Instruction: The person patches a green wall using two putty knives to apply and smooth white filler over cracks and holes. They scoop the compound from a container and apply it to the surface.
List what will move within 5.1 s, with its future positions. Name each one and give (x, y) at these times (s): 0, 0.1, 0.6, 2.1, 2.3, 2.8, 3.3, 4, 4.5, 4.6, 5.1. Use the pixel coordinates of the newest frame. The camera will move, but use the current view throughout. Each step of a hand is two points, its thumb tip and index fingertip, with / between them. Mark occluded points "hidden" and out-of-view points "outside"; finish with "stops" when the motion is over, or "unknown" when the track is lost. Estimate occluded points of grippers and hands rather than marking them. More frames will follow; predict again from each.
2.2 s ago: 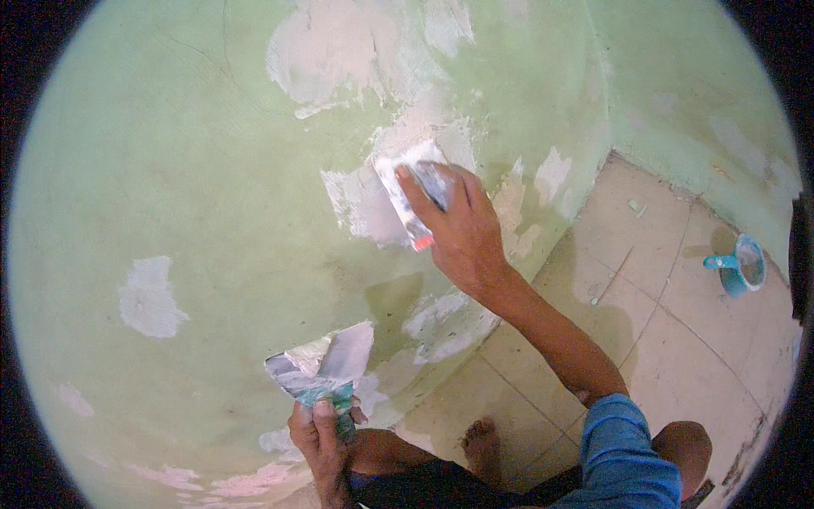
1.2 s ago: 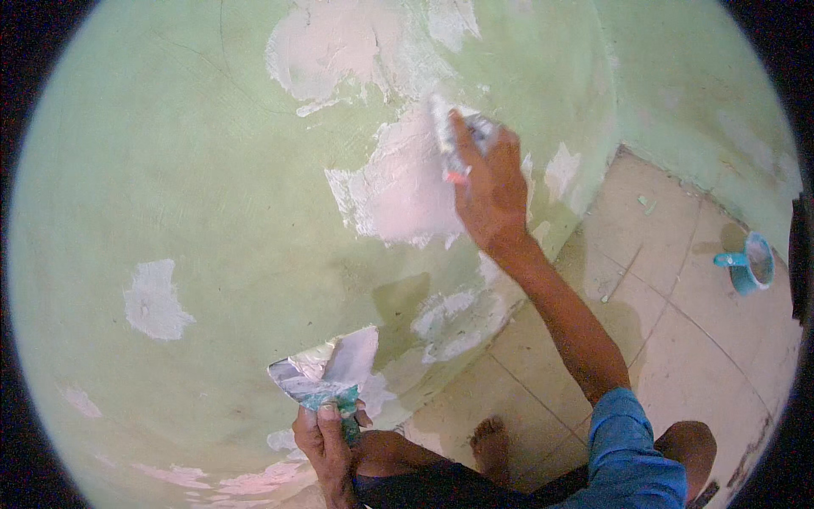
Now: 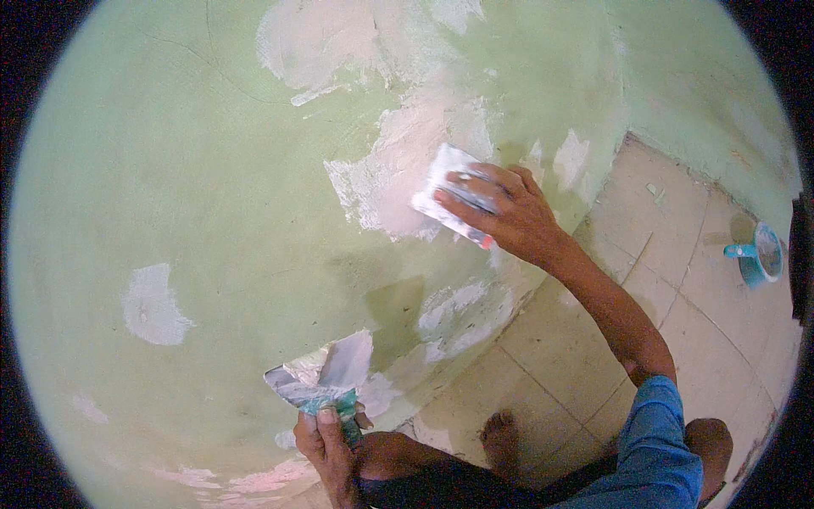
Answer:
rectangular metal scraper with red grip: (460, 193) (500, 191) (442, 154) (450, 331) (533, 257) (423, 190) (505, 173) (508, 137) (510, 164) (525, 140) (490, 202)
putty knife with teal handle: (326, 383) (325, 384) (323, 381) (371, 346) (323, 366) (317, 374) stops
left hand: (320, 408)/(331, 398) (322, 406)/(331, 401) (319, 406)/(332, 398) (355, 376)/(376, 374) (322, 389)/(343, 382) (318, 396)/(333, 395) stops
right hand: (474, 220)/(440, 190) (504, 210)/(487, 167) (432, 179)/(444, 121) (467, 359)/(429, 344) (513, 281)/(504, 242) (422, 217)/(431, 157) (484, 202)/(495, 147) (490, 166)/(501, 113) (487, 194)/(490, 138) (507, 172)/(514, 120) (480, 218)/(482, 166)

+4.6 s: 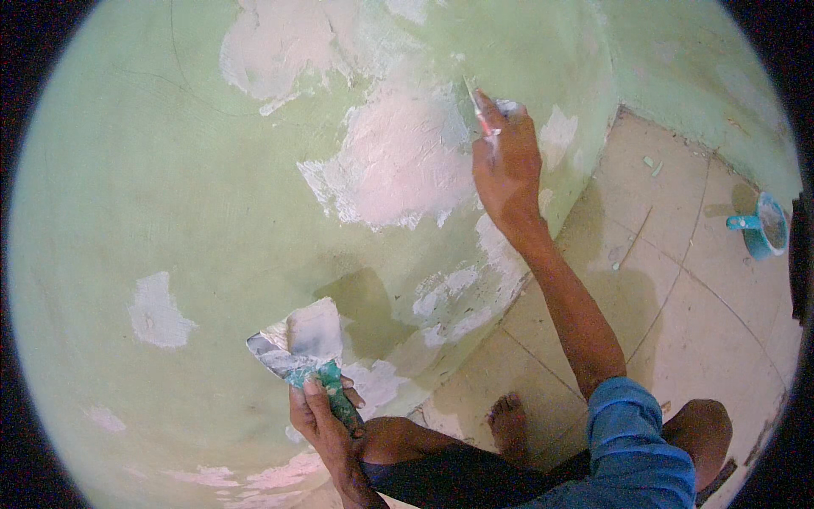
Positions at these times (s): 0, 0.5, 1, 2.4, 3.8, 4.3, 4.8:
rectangular metal scraper with red grip: (488, 115) (460, 179) (422, 232) (390, 175) (516, 141) (492, 101) (501, 117)
right hand: (475, 148)/(475, 96) (452, 196)/(447, 145) (434, 245)/(415, 201) (390, 200)/(383, 147) (531, 155)/(506, 142) (516, 114)/(477, 99) (513, 142)/(499, 92)

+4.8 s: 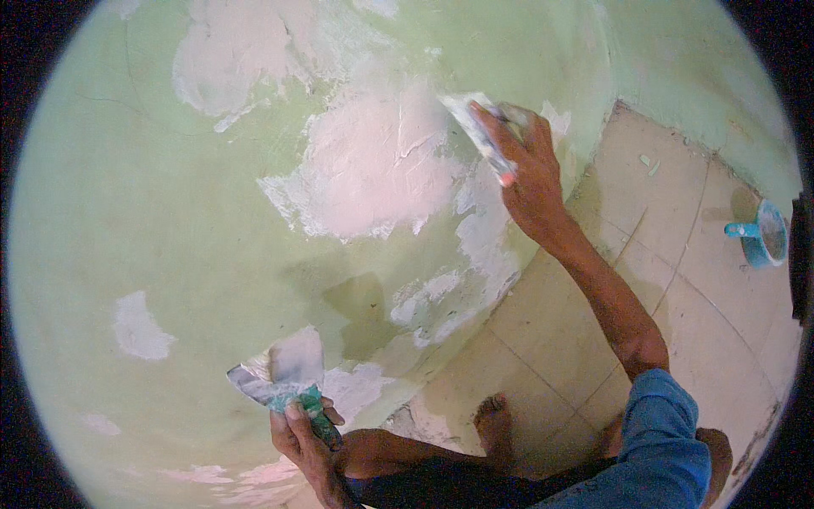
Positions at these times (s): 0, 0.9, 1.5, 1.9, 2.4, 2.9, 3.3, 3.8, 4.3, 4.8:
rectangular metal scraper with red grip: (483, 132) (414, 166) (463, 137) (423, 196) (445, 133) (465, 176) (433, 197) (443, 179) (410, 199) (446, 127)
right hand: (497, 157)/(480, 106) (429, 201)/(412, 137) (460, 168)/(452, 116) (441, 218)/(408, 178) (445, 165)/(429, 116) (470, 196)/(449, 158) (447, 216)/(421, 184) (460, 197)/(436, 165) (430, 219)/(399, 183) (460, 152)/(434, 114)

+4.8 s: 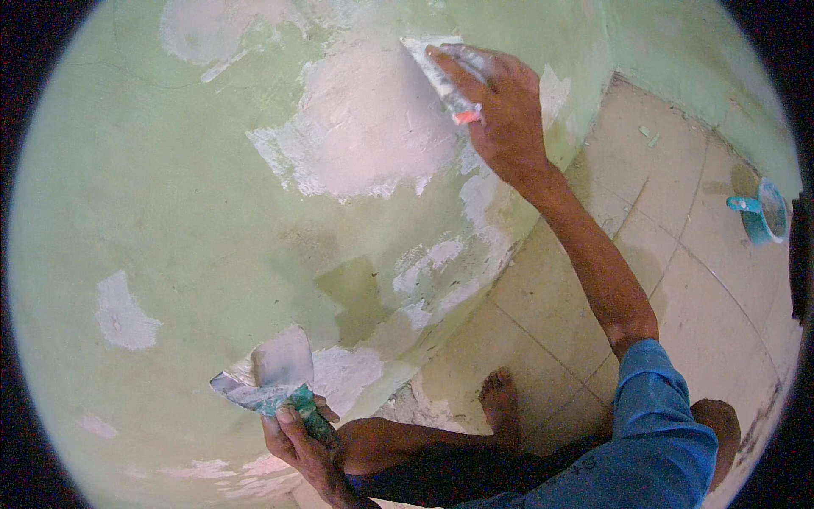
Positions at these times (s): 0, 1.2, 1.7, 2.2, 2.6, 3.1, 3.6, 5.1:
rectangular metal scraper with red grip: (450, 79) (454, 205) (458, 222) (476, 261) (502, 206) (494, 178) (454, 181) (415, 192)
right hand: (465, 108)/(437, 63) (467, 216)/(426, 128) (478, 230)/(433, 162) (487, 261)/(483, 224) (515, 224)/(516, 200) (502, 196)/(506, 182) (463, 202)/(451, 175) (423, 212)/(410, 173)

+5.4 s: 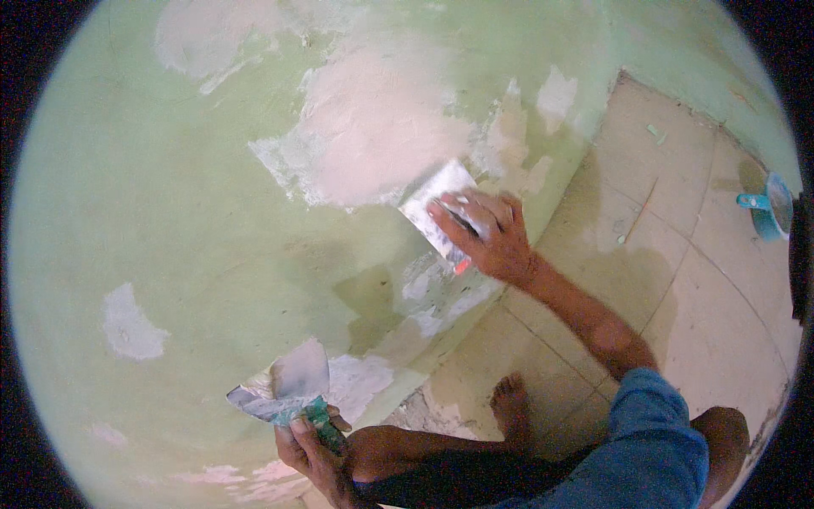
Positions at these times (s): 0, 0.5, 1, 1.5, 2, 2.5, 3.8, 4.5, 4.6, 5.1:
rectangular metal scraper with red grip: (448, 214) (464, 133) (495, 94) (450, 189) (425, 177) (406, 186) (535, 159) (490, 232) (474, 271) (486, 290)
putty knife with teal handle: (290, 392) (291, 391) (293, 390) (289, 391) (290, 390) (290, 388) (279, 386) (337, 340) (341, 327) (401, 309)
left hand: (287, 416)/(307, 411) (293, 415)/(310, 408) (293, 415)/(312, 409) (290, 417)/(309, 410) (289, 416)/(308, 411) (291, 413)/(307, 408) (282, 412)/(298, 405) (334, 377)/(347, 373) (340, 365)/(354, 361) (391, 351)/(389, 317)
right hand: (453, 226)/(430, 207) (483, 150)/(445, 140) (501, 131)/(489, 72) (457, 197)/(444, 140) (449, 191)/(413, 144) (419, 192)/(393, 141) (523, 184)/(540, 141) (486, 252)/(485, 217) (488, 278)/(473, 265) (512, 303)/(487, 288)

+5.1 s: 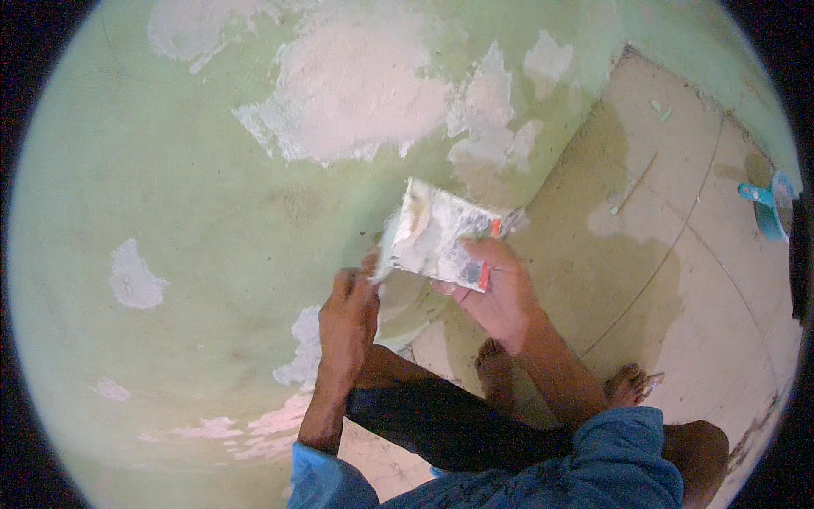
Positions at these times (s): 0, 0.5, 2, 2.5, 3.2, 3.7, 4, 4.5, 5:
rectangular metal scraper with red grip: (445, 235) (445, 246) (460, 170) (516, 114) (522, 108) (425, 127) (522, 124) (477, 175) (499, 111)
putty knife with teal handle: (383, 255) (396, 283) (357, 281) (354, 281) (359, 280) (358, 280) (355, 283) (365, 282) (360, 291)
left hand: (373, 291)/(372, 260) (377, 296)/(396, 311) (352, 304)/(355, 310) (352, 304)/(358, 308) (353, 305)/(358, 310) (356, 301)/(360, 304) (351, 303)/(356, 307) (357, 303)/(361, 307) (355, 311)/(359, 316)
right hand: (466, 247)/(447, 234) (466, 260)/(442, 254) (452, 201)/(476, 151) (499, 123)/(506, 120) (509, 117)/(514, 123) (419, 149)/(441, 103) (513, 149)/(531, 107) (475, 199)/(480, 161) (507, 132)/(487, 104)

